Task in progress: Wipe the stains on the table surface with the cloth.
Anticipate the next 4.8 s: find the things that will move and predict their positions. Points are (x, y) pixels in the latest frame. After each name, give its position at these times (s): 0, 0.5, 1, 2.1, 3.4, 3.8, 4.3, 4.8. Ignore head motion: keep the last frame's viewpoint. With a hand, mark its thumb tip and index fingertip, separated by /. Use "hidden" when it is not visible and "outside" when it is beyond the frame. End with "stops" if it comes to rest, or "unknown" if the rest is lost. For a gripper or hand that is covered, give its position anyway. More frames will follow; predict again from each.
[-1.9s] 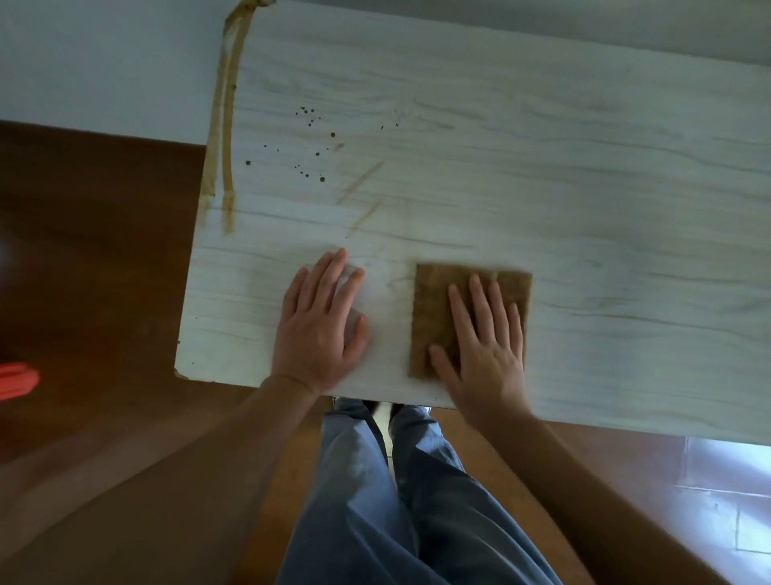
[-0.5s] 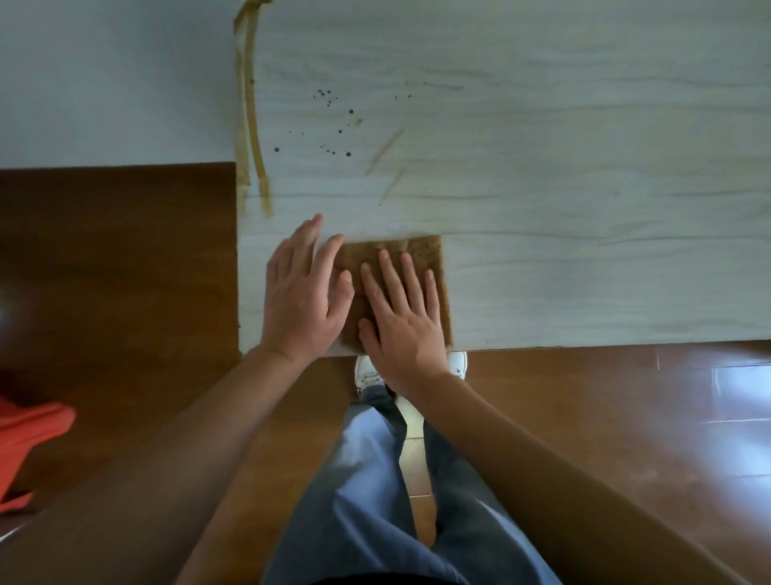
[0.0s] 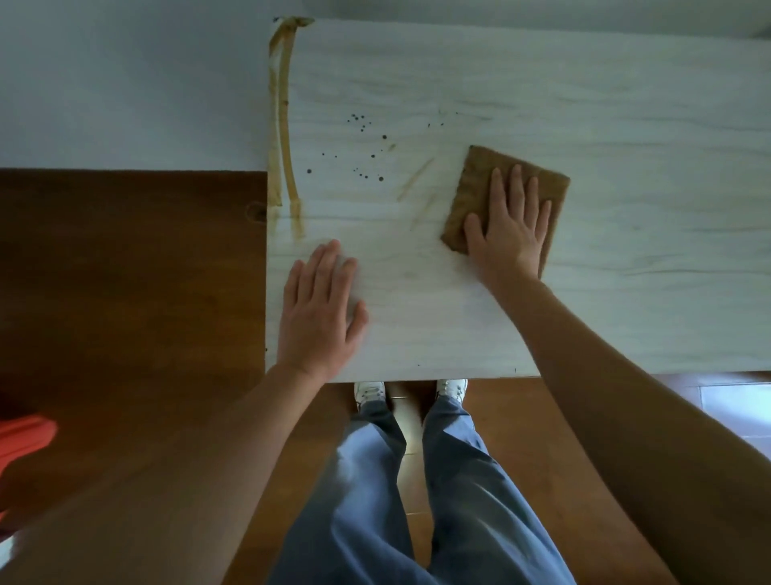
brown cleaning cloth: (504, 211) (465, 254) (424, 130) (356, 134) (395, 287) (305, 220) (334, 268) (308, 274)
left hand: (360, 297)/(345, 259) (359, 297)/(345, 258) (358, 296)/(343, 256) (358, 299)/(343, 257) (319, 344)/(312, 314) (321, 369)/(308, 335) (279, 333)/(275, 311) (269, 377)/(252, 347)
right hand: (472, 218)/(503, 175) (440, 271)/(457, 222) (388, 138)/(407, 96) (330, 163)/(332, 110) (374, 322)/(367, 268) (290, 258)/(272, 218) (317, 304)/(308, 254) (282, 314)/(275, 264)

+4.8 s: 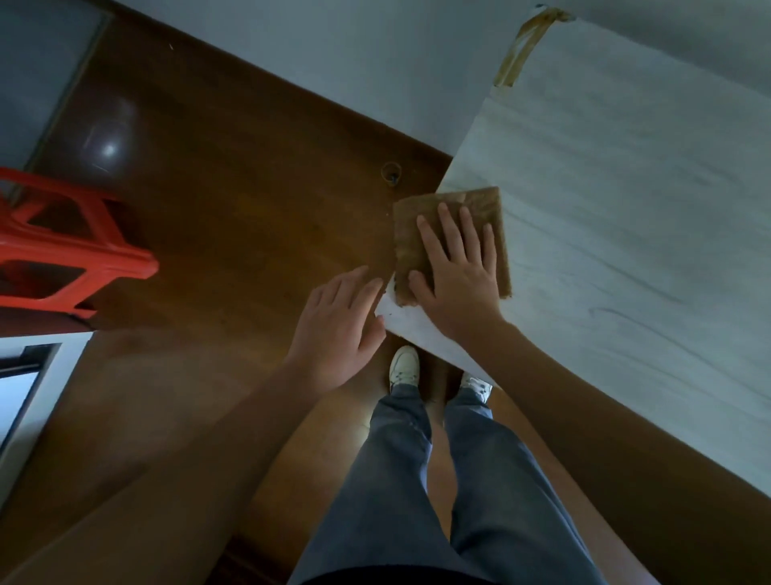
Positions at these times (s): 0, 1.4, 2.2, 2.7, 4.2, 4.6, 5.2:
brown cleaning cloth: (452, 246) (541, 158) (556, 132) (538, 42) (523, 128) (547, 51) (609, 125)
left hand: (379, 316)/(373, 283) (485, 250)/(485, 210) stops
right hand: (413, 268)/(427, 223) (521, 168)/(521, 127) (537, 146)/(557, 101) (503, 51)/(508, 27) (509, 155)/(500, 118) (526, 67)/(534, 23) (582, 144)/(598, 99)

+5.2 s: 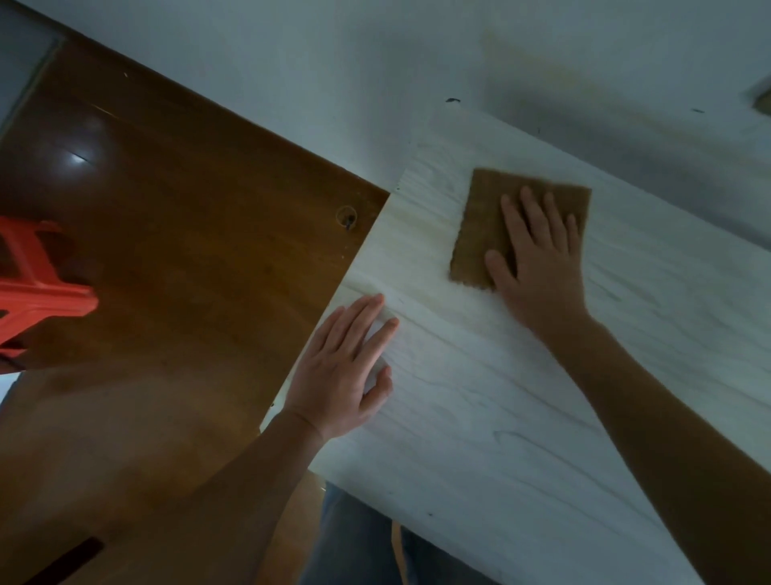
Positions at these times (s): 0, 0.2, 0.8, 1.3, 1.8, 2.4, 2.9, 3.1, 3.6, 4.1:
brown cleaning cloth: (519, 233) (482, 165) (437, 269) (411, 260) (359, 442) (384, 457) (422, 478) (391, 464) (377, 394) (345, 457)
left hand: (386, 361)/(389, 316) (387, 362)/(388, 315) (387, 361)/(391, 313) (319, 426)/(329, 388) (275, 397)/(285, 366) (313, 413)/(321, 369) (330, 421)/(335, 372) (317, 414)/(330, 370) (279, 395)/(286, 350) (341, 369)/(348, 322)
right hand: (491, 251)/(510, 202) (453, 184)/(473, 137) (414, 289)/(424, 242) (382, 275)/(403, 228) (336, 453)/(366, 402) (356, 464)/(393, 422) (393, 478)/(435, 438) (363, 470)/(397, 425) (349, 395)/(382, 352) (323, 468)/(353, 422)

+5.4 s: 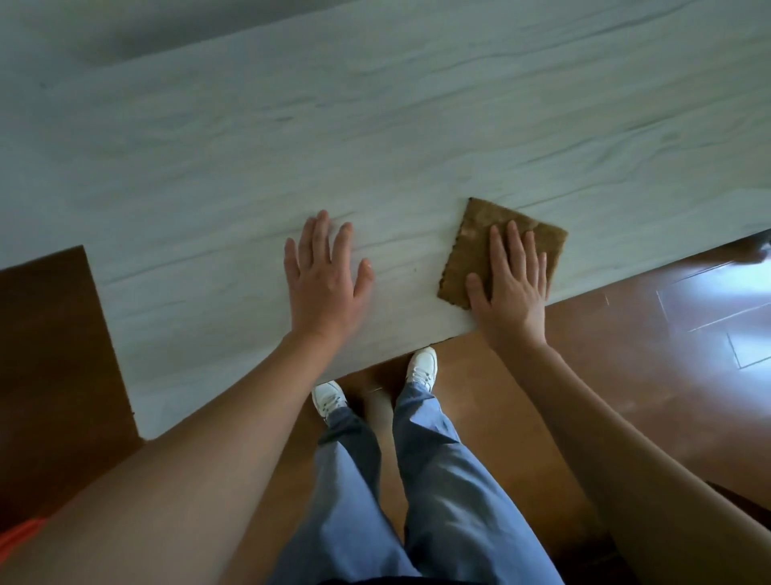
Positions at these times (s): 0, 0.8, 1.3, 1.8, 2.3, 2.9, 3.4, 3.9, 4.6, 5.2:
brown cleaning cloth: (501, 259) (429, 291) (493, 268) (395, 305) (439, 266) (645, 231) (654, 227) (674, 216) outside outside
left hand: (362, 261)/(341, 228) (354, 263)/(339, 226) (351, 265)/(341, 228) (305, 266)/(295, 232) (348, 251)/(341, 219) (557, 211)/(543, 182) (564, 210)/(549, 176) (561, 210)/(549, 174) (562, 214)/(543, 182) (716, 148)/(684, 120)
right hand: (475, 273)/(500, 230) (408, 309)/(411, 263) (466, 289)/(478, 243) (374, 335)/(359, 291) (415, 279)/(416, 235) (617, 242)/(626, 199) (632, 245)/(630, 201) (643, 226)/(658, 182) (757, 163)/(769, 122) outside

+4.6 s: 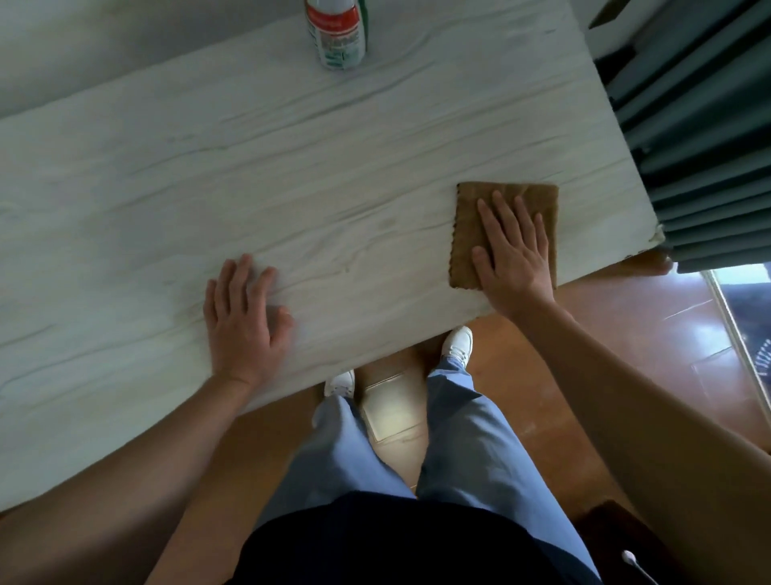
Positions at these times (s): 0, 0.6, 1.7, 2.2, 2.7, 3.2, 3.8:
brown cleaning cloth: (505, 236) (535, 238) (443, 95) (501, 86) (597, 205) (556, 204) (508, 109)
left hand: (277, 310)/(264, 275) (429, 234)/(407, 202) (418, 231)/(394, 197) stops
right hand: (478, 245)/(488, 202) (513, 258)/(515, 213) (422, 116)/(414, 76) (475, 102)/(481, 58) (568, 219)/(585, 180) (535, 225)/(522, 187) (486, 122)/(485, 83)

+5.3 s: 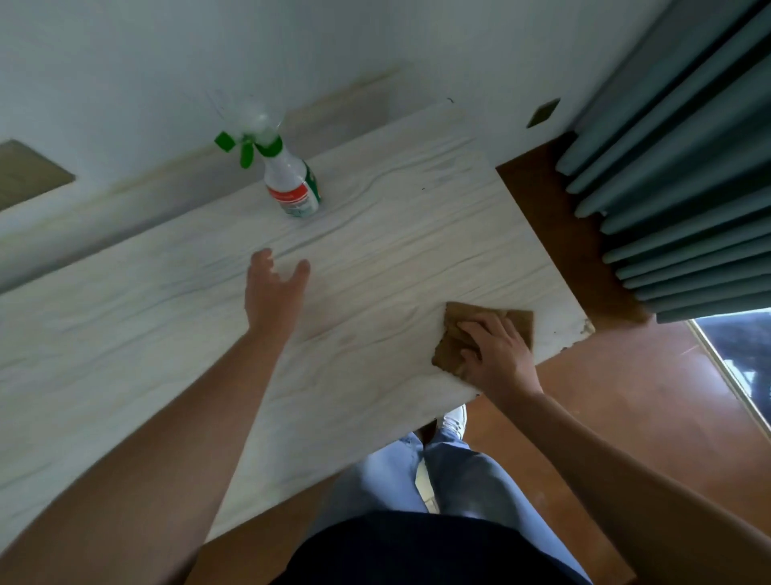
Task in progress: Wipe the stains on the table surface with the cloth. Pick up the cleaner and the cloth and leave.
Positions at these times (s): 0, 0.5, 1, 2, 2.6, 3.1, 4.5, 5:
brown cleaning cloth: (483, 343) (481, 346) (479, 344) (527, 504) outside outside outside outside
white spray bottle with green trigger: (284, 172) (281, 171) (330, 263) outside outside outside outside outside
left hand: (306, 263)/(273, 253) (321, 189)/(278, 175) (362, 290)/(327, 264) outside outside outside outside outside
right hand: (468, 355)/(465, 330) (470, 360)/(480, 330) (470, 354)/(472, 339) (505, 493)/(501, 488) outside outside outside outside

